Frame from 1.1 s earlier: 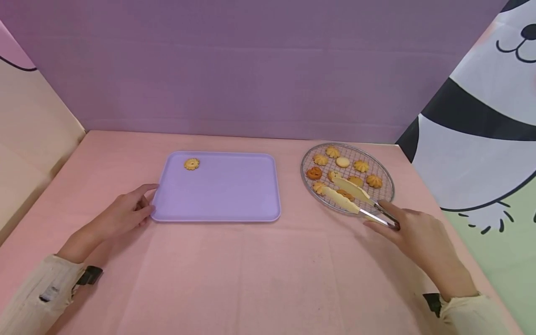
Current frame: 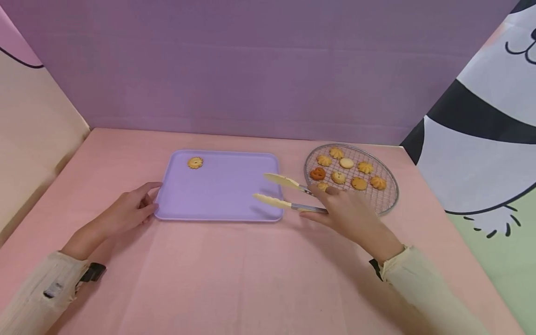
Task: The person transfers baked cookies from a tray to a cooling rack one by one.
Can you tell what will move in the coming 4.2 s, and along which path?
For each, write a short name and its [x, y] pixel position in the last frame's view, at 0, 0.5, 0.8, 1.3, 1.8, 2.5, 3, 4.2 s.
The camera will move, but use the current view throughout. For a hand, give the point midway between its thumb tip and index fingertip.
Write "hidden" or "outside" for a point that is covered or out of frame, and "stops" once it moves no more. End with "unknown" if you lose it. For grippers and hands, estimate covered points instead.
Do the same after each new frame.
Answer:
metal tongs with cream tips: [295, 195] [271, 192] [255, 191] [235, 184] [221, 176] [212, 171] [212, 171] [228, 173]
right hand: [314, 201] [291, 197] [275, 196] [256, 187] [241, 181] [236, 181] [237, 179] [252, 180]

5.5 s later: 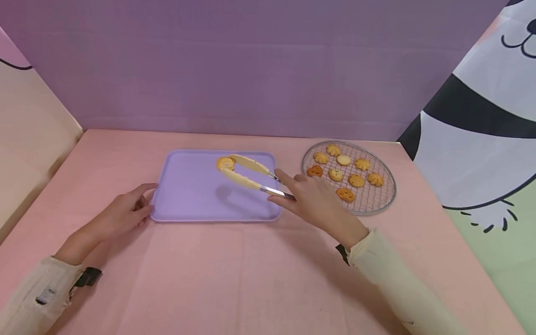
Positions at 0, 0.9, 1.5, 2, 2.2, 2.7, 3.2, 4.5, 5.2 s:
metal tongs with cream tips: [258, 178] [292, 186] [320, 195] [350, 205] [362, 210] [383, 214] [395, 216] [377, 216] [328, 243]
round chocolate chip cookie: [225, 165] [256, 169] [285, 176] [316, 183] [330, 188] [353, 191] [366, 194] [365, 200] [365, 200]
right hand: [283, 186] [312, 195] [338, 206] [367, 216] [378, 220] [400, 227] [409, 229] [393, 227] [346, 242]

